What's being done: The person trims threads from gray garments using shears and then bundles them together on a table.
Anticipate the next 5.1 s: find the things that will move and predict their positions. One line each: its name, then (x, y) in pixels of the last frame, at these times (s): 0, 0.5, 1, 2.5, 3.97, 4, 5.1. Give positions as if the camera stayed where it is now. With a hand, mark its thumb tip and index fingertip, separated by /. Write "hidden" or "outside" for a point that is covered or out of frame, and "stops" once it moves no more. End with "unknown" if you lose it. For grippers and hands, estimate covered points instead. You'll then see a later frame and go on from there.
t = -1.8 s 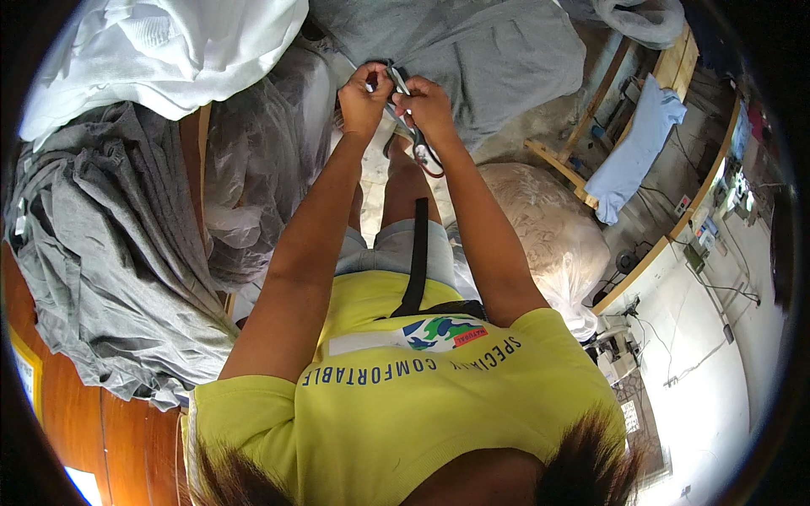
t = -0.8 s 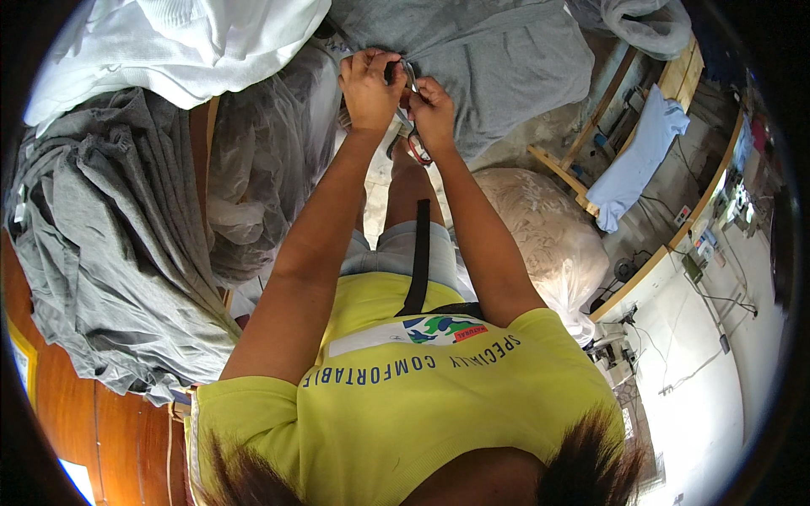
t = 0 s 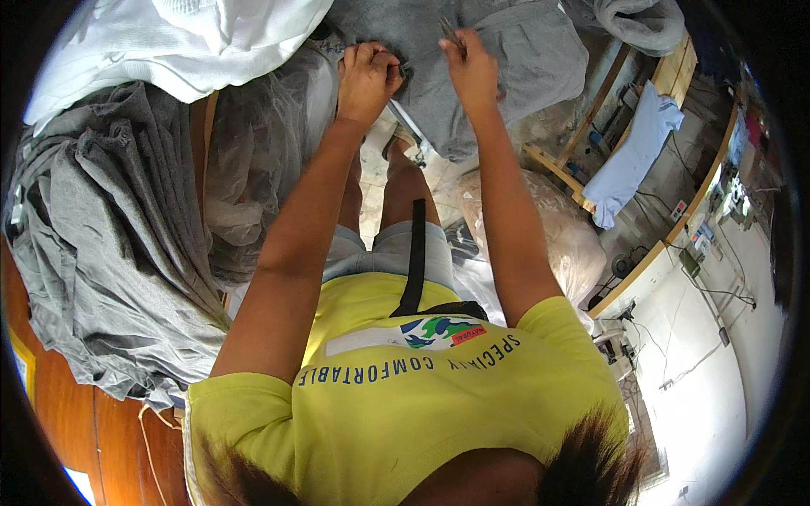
right hand: (441, 47)/(456, 38) (403, 79)/(406, 64) (405, 80)/(404, 66) (406, 77)/(407, 58) (404, 74)/(414, 56) (406, 73)/(415, 55) (398, 81)/(407, 64)

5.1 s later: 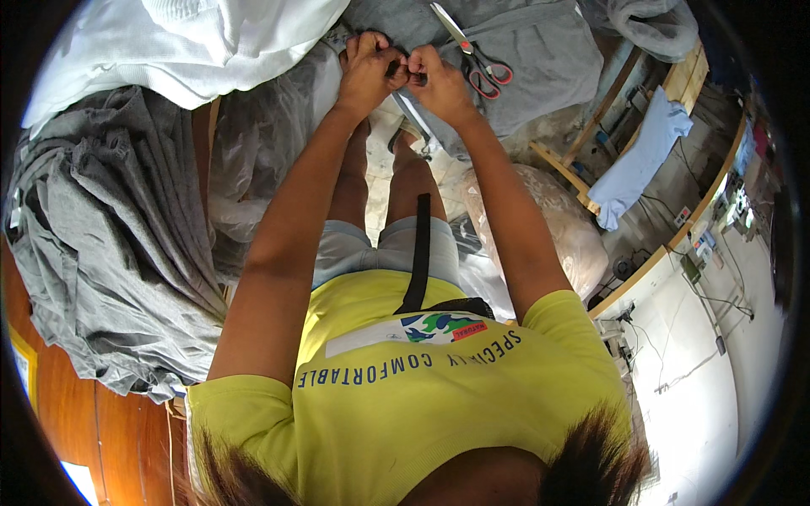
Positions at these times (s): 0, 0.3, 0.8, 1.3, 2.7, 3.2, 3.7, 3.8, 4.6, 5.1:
right hand: (409, 78)/(419, 61) (414, 75)/(431, 54) (411, 81)/(426, 63) (417, 75)/(412, 56) (413, 77)/(429, 62) (419, 77)/(419, 68) (421, 69)/(428, 64) (418, 75)/(424, 66) (421, 77)/(428, 75) (438, 76)/(442, 66)

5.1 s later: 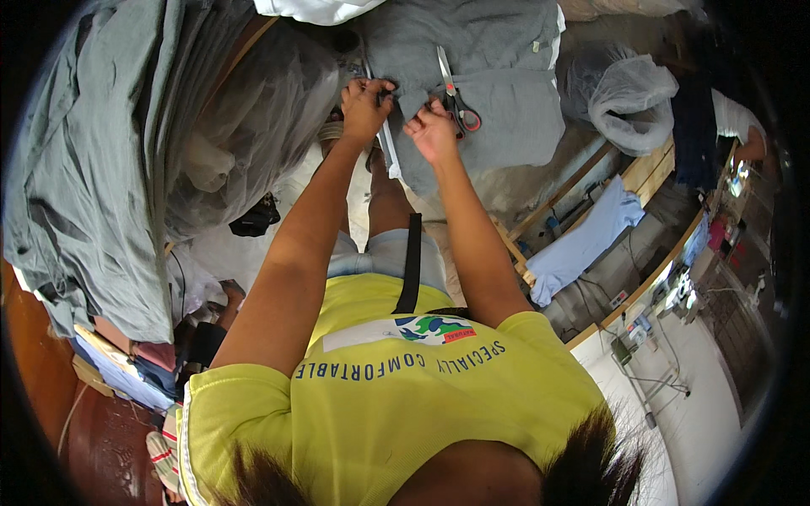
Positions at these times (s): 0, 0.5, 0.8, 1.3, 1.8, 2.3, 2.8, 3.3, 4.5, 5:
red and black handled scissors: (451, 90) (451, 90) (458, 89) (452, 74) outside hidden hidden hidden hidden hidden
gray fabric strip: (392, 99) (404, 112) hidden hidden hidden hidden hidden hidden hidden hidden
left hand: (391, 101)/(389, 88) (393, 113)/(385, 103) (286, 122)/(288, 118) (322, 191)/(321, 195) outside unknown
right hand: (418, 108)/(424, 101) (424, 113)/(425, 105) (453, 101)/(467, 73) (447, 93)/(453, 62) unknown

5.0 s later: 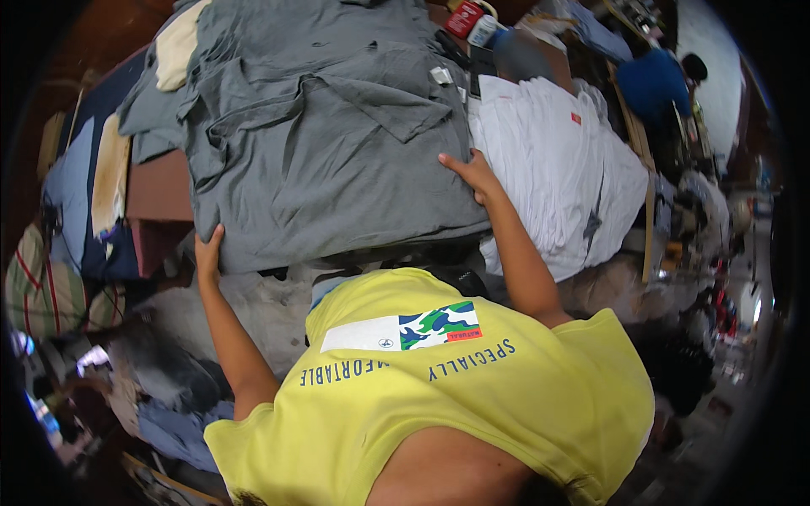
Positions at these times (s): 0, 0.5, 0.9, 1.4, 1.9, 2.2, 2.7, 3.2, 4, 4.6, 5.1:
stack of gray shirts: (327, 133) (320, 154) (306, 168) (377, 376) (466, 426) (519, 400) (478, 318) (462, 321) (492, 311) (482, 315) (482, 315)
left hand: (221, 226)/(207, 221) (208, 220)/(226, 213) (154, 192)/(158, 178) (177, 176)/(211, 137) (565, 317)/(565, 321) (615, 288)/(613, 294) (507, 234)/(507, 244) (431, 255)/(429, 254) (491, 379)/(501, 350) (518, 289)/(517, 262) (518, 291)/(516, 264)
right hand: (440, 157)/(470, 151) (414, 159)/(426, 151) (395, 166)/(381, 146) (490, 462)/(509, 442) (459, 499)/(469, 488) (498, 470)/(499, 452) (453, 377)/(445, 367) (436, 378)/(429, 370) (419, 392)/(416, 386) (504, 341)/(509, 330) (524, 336)/(523, 332)

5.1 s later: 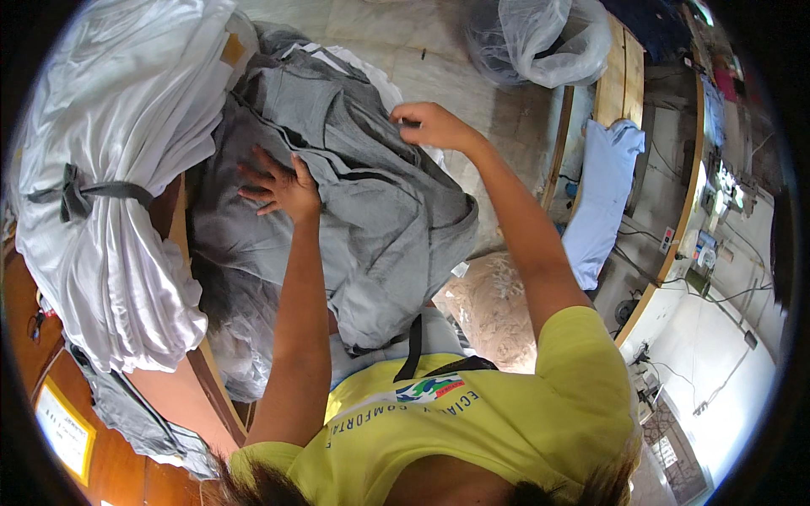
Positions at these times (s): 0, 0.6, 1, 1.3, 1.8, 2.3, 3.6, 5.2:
gray fabric strip: (400, 123) (424, 100) (433, 97) (439, 103) (338, 237) (384, 194) (367, 253) (314, 230)
right hand: (399, 131)/(394, 126) (466, 66)/(441, 70) (502, 60)/(463, 51) (516, 70)/(494, 71) (346, 228)/(339, 216) (381, 202)/(375, 184) (409, 254)/(378, 228) (321, 251)/(317, 252)

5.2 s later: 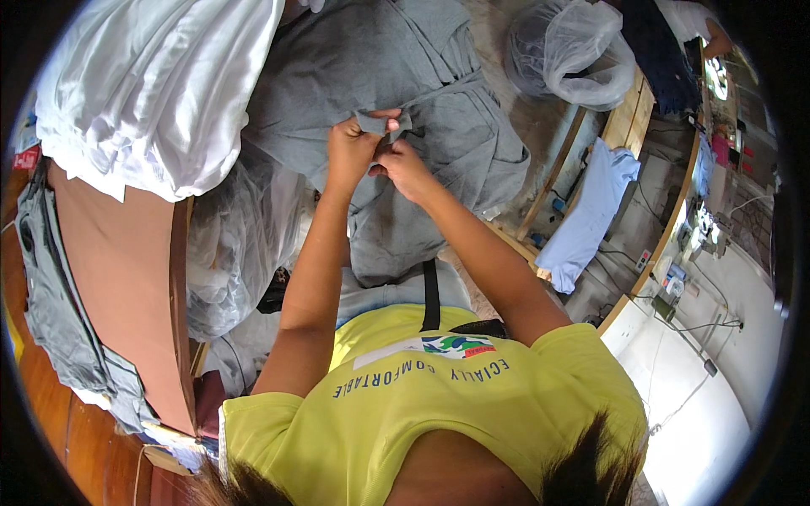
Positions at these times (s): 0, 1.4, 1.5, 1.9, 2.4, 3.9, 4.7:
gray fabric strip: (377, 125) (381, 131) (386, 135) (366, 134) (365, 129) (377, 136) (405, 134)
left hand: (390, 119)/(391, 114) (361, 151)/(358, 139) (366, 151)/(360, 146) (358, 138)/(350, 146) (335, 101)/(335, 112) (363, 136)/(368, 126) (365, 151)/(384, 154)
right hand: (370, 153)/(363, 155) (395, 130)/(399, 120) (398, 153)/(398, 133) (370, 153)/(369, 152) (406, 142)/(404, 142) (383, 152)/(385, 136) (414, 132)/(418, 124)

